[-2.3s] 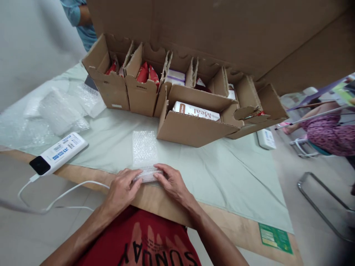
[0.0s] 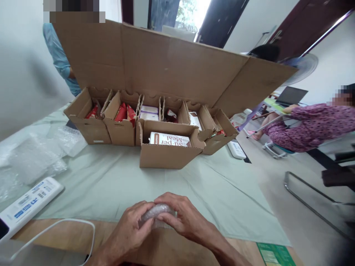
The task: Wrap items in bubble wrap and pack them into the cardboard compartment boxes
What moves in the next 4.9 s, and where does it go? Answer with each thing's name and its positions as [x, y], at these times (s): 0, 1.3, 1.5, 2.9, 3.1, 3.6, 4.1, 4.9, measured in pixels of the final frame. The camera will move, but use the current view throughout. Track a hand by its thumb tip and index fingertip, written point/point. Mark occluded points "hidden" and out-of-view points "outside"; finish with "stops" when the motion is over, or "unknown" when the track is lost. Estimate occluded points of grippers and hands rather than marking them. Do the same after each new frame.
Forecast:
small bubble wrap sheet: [157, 213] [148, 139] [149, 136] [148, 141] [149, 142] [149, 142] [148, 140] [125, 163]
cardboard box with Super Meal carton: [169, 149] [169, 149] [169, 149] [169, 149] [169, 149] [169, 149] [170, 147] [155, 167]
left hand: [152, 217]/[159, 213] [146, 156]/[148, 143] [146, 156]/[148, 143] [147, 156]/[149, 142] [147, 157]/[149, 142] [147, 156]/[137, 138] [151, 153]/[143, 138] [131, 181]/[127, 167]
right hand: [158, 216]/[152, 208] [148, 135]/[145, 139] [151, 134]/[147, 137] [149, 141]/[146, 139] [147, 146]/[147, 144] [153, 141]/[144, 143] [223, 139]/[215, 135] [185, 187]/[187, 168]

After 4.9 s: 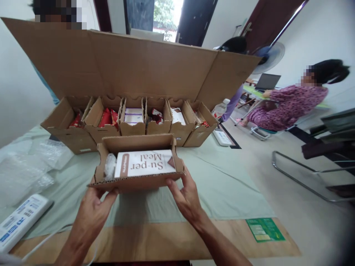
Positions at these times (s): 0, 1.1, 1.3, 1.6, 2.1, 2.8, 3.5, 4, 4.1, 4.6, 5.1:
small bubble wrap sheet: [110, 166] [226, 192] [241, 189] [235, 187] [243, 163] [231, 138] hidden hidden hidden hidden hidden
cardboard box with Super Meal carton: [140, 165] [231, 182] [239, 176] [235, 175] [237, 156] [225, 137] [217, 125] stops
cardboard box with rice cracker packet: [201, 124] [201, 124] [201, 124] [201, 124] [201, 124] [201, 124] [201, 124] [206, 134] [214, 143] [235, 194] [168, 151]
left hand: [118, 182]/[115, 169] outside/[219, 208] [245, 262]/[240, 215] [208, 205]/[204, 180] [220, 188]/[218, 164] [207, 192]/[212, 175] [207, 192]/[211, 175] [196, 180]/[198, 165] [190, 178]/[187, 162] [186, 194]/[182, 171] [145, 172]/[138, 161]

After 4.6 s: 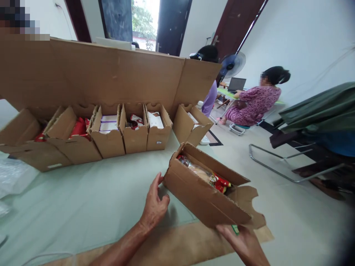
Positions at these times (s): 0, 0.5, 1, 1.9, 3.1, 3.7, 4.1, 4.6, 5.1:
cardboard box with rice cracker packet: [208, 188] [144, 155] [137, 149] [130, 151] stops
bubble wrap sheet: [19, 176] [19, 176] [19, 176] [19, 176] [137, 219] [133, 198] [122, 204] [135, 214] [132, 207]
left hand: [165, 196]/[160, 174] [122, 181]/[115, 170] [117, 189]/[108, 172] [107, 221]/[111, 201] [132, 222]/[130, 219] [110, 210]/[105, 201] [103, 217]/[101, 197] [92, 243]/[101, 213] [91, 230]/[85, 214]
right hand: [218, 220]/[220, 209] [164, 170]/[165, 167] [157, 163]/[158, 162] [23, 184]/[23, 189] [142, 207]/[141, 206] [164, 201]/[163, 188] [147, 203]/[142, 203] [156, 184]/[153, 189] [149, 179]/[148, 171]

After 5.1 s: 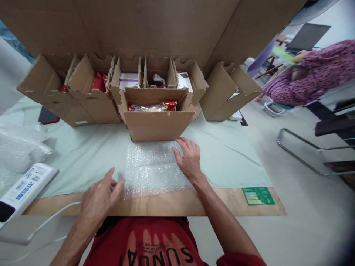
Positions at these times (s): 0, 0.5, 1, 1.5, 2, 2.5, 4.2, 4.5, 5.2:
left hand: [122, 179]/[115, 167] [145, 174]/[145, 159] [144, 176]/[146, 161] [141, 195]/[144, 176] [134, 169]/[133, 174] [131, 168]/[124, 156] [131, 169]/[128, 155] [130, 167]/[127, 155] [129, 160]/[127, 149]
right hand: [173, 147]/[172, 139] [174, 164]/[178, 151] [186, 182]/[180, 168] [187, 174]/[182, 173] [179, 167]/[179, 155] [177, 159]/[179, 151] unknown

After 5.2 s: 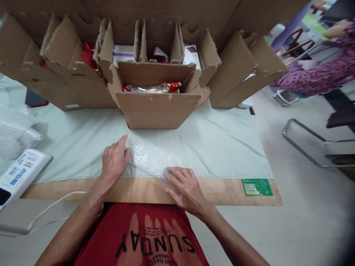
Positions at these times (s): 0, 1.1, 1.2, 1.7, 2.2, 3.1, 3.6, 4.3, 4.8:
bubble wrap sheet: [154, 160] [153, 167] [152, 167] [150, 172] [152, 170] [152, 159] [153, 159] [152, 167] [227, 105]
left hand: [126, 148]/[124, 137] [134, 143]/[136, 134] [134, 143]/[139, 135] [127, 189]/[139, 181] [140, 196]/[149, 190] [141, 173]/[142, 162] [142, 160]/[144, 156] [152, 169]/[155, 162] [142, 122]/[143, 92]
right hand: [168, 186]/[164, 175] [179, 190]/[165, 180] [175, 191]/[162, 182] [159, 206]/[155, 192] [164, 206]/[160, 187] [162, 180]/[155, 175] [159, 173]/[156, 165] [159, 176]/[163, 153] [215, 112]/[215, 105]

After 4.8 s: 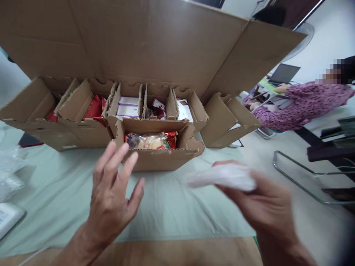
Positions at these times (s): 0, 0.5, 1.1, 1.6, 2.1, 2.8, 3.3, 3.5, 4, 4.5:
cardboard box with rice cracker packet: [157, 147] [156, 148] [155, 142] [158, 150] [137, 166] [211, 215] [238, 178] [239, 168] [235, 158] [232, 153]
bubble wrap sheet: [222, 177] [180, 143] [171, 151] [170, 157] [170, 167] [218, 228] hidden hidden hidden hidden
left hand: [139, 178]/[143, 156] [135, 171]/[146, 168] [133, 168]/[124, 146] [143, 161]/[132, 140] [119, 201]/[105, 167] [176, 212]/[173, 172] [206, 186]/[194, 160] [190, 199]/[190, 178] [184, 200]/[191, 187] [183, 200]/[191, 191]
right hand: [211, 178]/[211, 173] [187, 143]/[185, 145] [195, 141]/[190, 139] [183, 162]/[182, 143] [186, 193]/[190, 154] outside/[247, 225] [234, 209]/[286, 202] [234, 195]/[282, 187] [224, 184]/[269, 176] [226, 178]/[267, 169]

